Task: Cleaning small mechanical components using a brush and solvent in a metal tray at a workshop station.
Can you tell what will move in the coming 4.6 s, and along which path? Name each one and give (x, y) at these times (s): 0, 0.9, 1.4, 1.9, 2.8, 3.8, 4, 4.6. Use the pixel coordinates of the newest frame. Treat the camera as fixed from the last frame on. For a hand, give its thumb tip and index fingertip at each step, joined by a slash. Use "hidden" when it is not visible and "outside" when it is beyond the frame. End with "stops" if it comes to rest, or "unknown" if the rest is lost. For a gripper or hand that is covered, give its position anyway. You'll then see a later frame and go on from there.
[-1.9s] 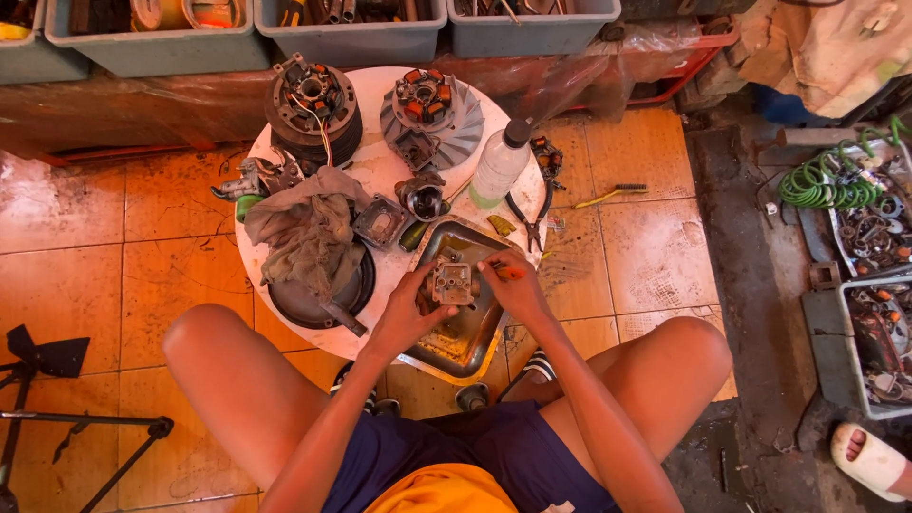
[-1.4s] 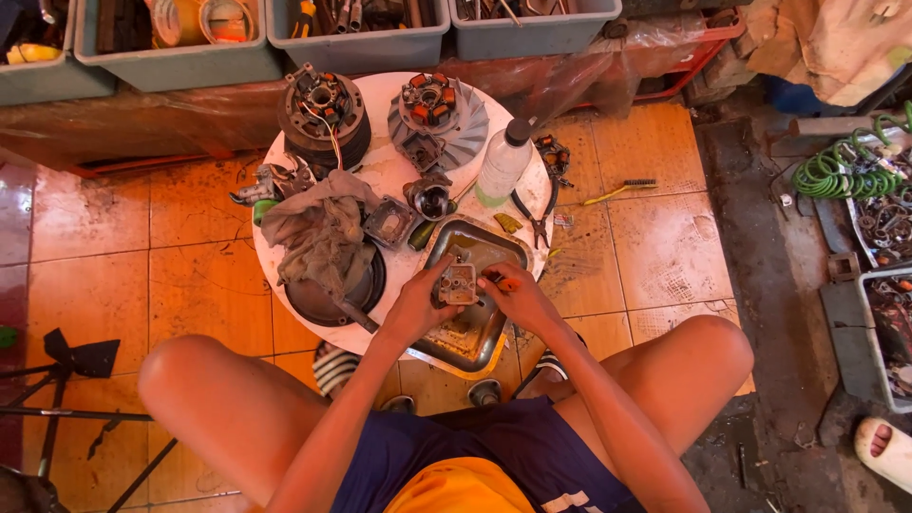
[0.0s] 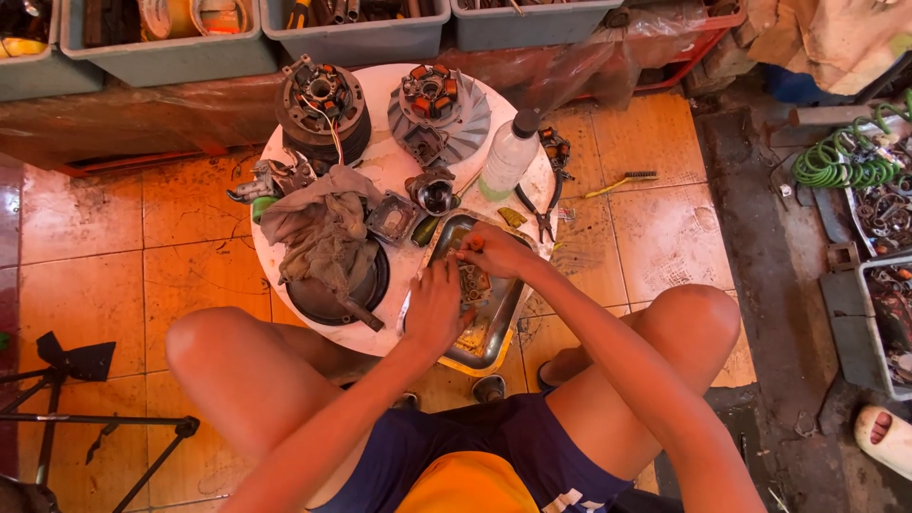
orange-handled paintbrush: (467, 251) (509, 257) (521, 263) (512, 263) (498, 277) (495, 277) (500, 279) (498, 286)
right hand: (458, 247)/(466, 256) (499, 259)/(501, 253) (493, 247)/(494, 264) (492, 245)/(493, 266) (474, 266)/(471, 277) (468, 271)/(470, 285) (472, 268)/(473, 283) (472, 278)/(476, 290)

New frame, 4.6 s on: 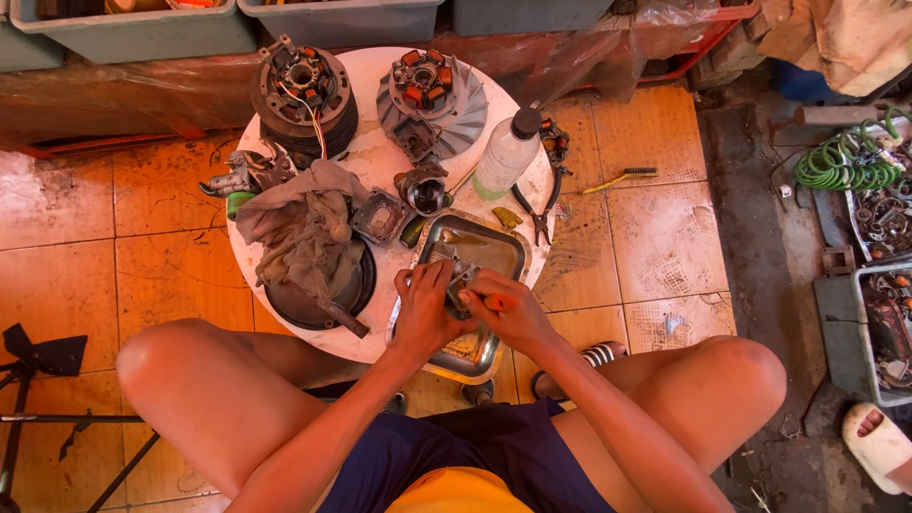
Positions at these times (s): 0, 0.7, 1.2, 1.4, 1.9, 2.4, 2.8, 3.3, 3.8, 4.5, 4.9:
orange-handled paintbrush: (490, 301) (487, 296) (487, 292) (490, 294) (493, 295) (533, 256) (522, 257) (516, 282) (505, 280) (522, 262) (540, 285)
right hand: (463, 292)/(467, 303) (463, 285)/(455, 288) (462, 286)/(456, 289) (463, 282)/(452, 282) (463, 284)/(452, 287) (525, 237)/(509, 247) (504, 244)/(498, 262) (491, 269)/(497, 291) (478, 265)/(483, 292) (501, 253)/(506, 261) (525, 259)/(513, 292)

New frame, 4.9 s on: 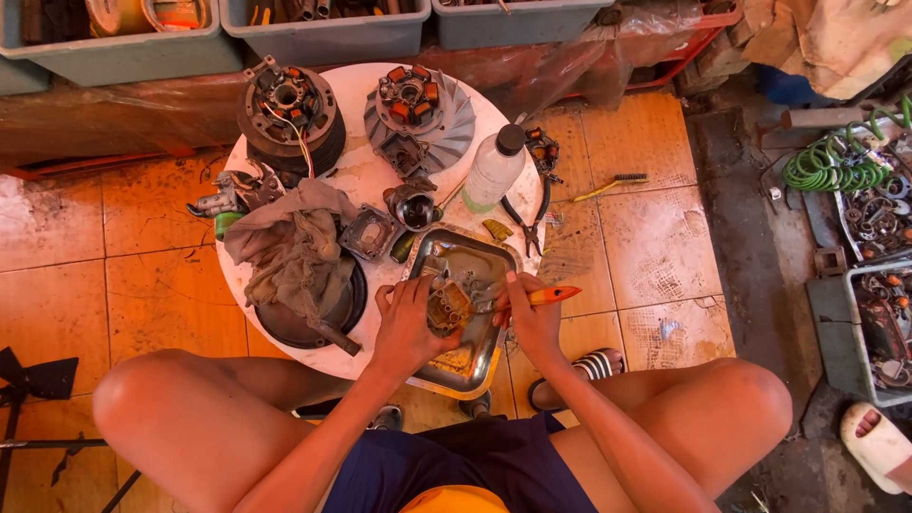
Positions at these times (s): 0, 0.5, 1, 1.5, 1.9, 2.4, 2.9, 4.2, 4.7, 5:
orange-handled paintbrush: (527, 299) (528, 302) (516, 311) (520, 337) (525, 329) (498, 379) (485, 400) (489, 378) stops
left hand: (460, 330)/(432, 280) (455, 332)/(431, 280) (456, 335)/(433, 282) (454, 336)/(449, 273) (448, 337)/(455, 278) (440, 334)/(454, 282) (440, 333)/(458, 282) (433, 333)/(450, 283) stops
right hand: (512, 273)/(501, 307) (518, 277)/(505, 308) (498, 289)/(490, 309) (499, 314)/(491, 336) (509, 307)/(498, 327) (467, 355)/(472, 357) (453, 376)/(463, 376) (473, 359)/(469, 346) (472, 365)/(468, 351) (464, 363)/(459, 355)

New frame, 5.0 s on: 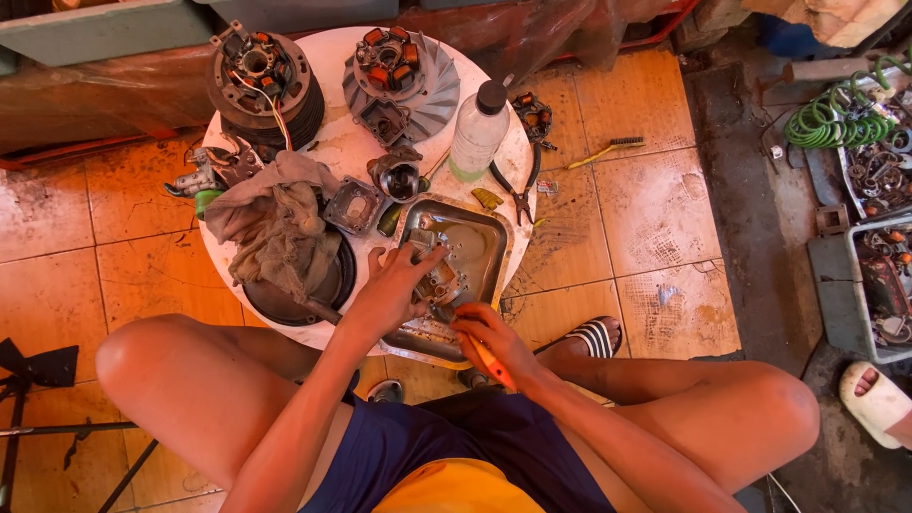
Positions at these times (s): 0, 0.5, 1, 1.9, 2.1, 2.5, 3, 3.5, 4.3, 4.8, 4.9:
metal carburetor body: (436, 282) (432, 283) (426, 290) (420, 295) (420, 295) (418, 300) stops
orange-handled paintbrush: (482, 351) (511, 289) (502, 279) (501, 267) (491, 266) (486, 255) (490, 246) (484, 267) stops
left hand: (420, 307)/(440, 254) (414, 312)/(437, 259) (408, 315)/(433, 263) (397, 314)/(425, 271) (394, 314)/(422, 273) (394, 310)/(424, 276) (390, 311)/(427, 282) (397, 315)/(422, 295) (396, 309)/(423, 293) (410, 328)/(424, 293) (417, 337)/(427, 294)
right hand: (456, 334)/(450, 326) (485, 271)/(478, 270) (476, 263)/(464, 264) (486, 241)/(468, 257) (472, 247)/(456, 265) (477, 233)/(456, 252) (486, 232)/(477, 244) (474, 244)/(458, 270) (463, 243)/(448, 267) (472, 245)/(458, 272) (456, 255)/(451, 278)

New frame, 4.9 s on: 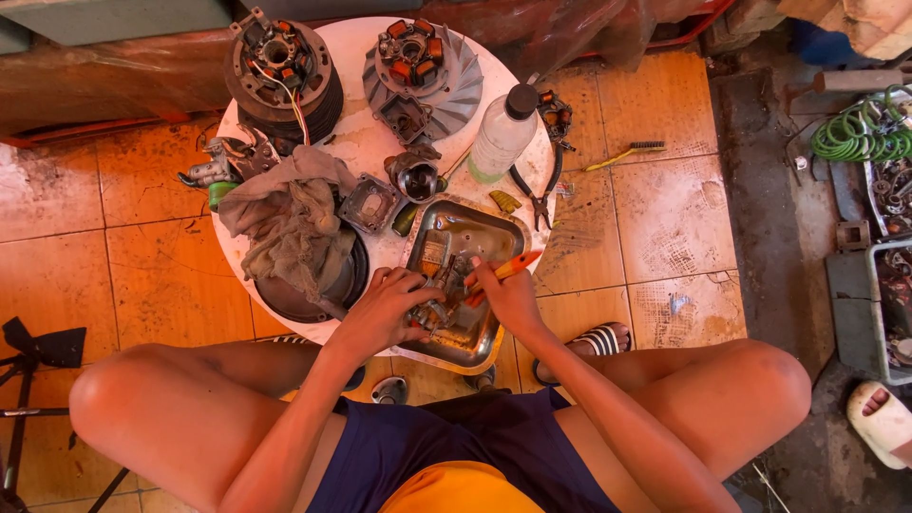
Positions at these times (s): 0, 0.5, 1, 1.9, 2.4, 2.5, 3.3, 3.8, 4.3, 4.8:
metal carburetor body: (433, 308) (433, 309) (430, 308) (434, 305) (432, 292) (433, 292) (442, 295) stops
orange-handled paintbrush: (499, 272) (504, 268) (510, 286) (504, 288) (503, 277) (507, 274) (518, 268) (513, 280) (504, 299) (485, 307)
left hand: (429, 341)/(441, 299) (428, 337)/(440, 294) (431, 338)/(440, 293) (441, 311)/(443, 293) (447, 317)/(420, 272) (446, 316)/(419, 274) (458, 323)/(435, 274) (466, 323)/(441, 275) stops
right hand: (473, 261)/(466, 283) (488, 249)/(485, 269) (495, 264)/(481, 292) (482, 272)/(475, 289) (480, 261)/(473, 281) (484, 257)/(475, 281) (497, 247)/(485, 270) (485, 261)/(480, 287) (468, 281)/(467, 299) (446, 301)/(441, 308)

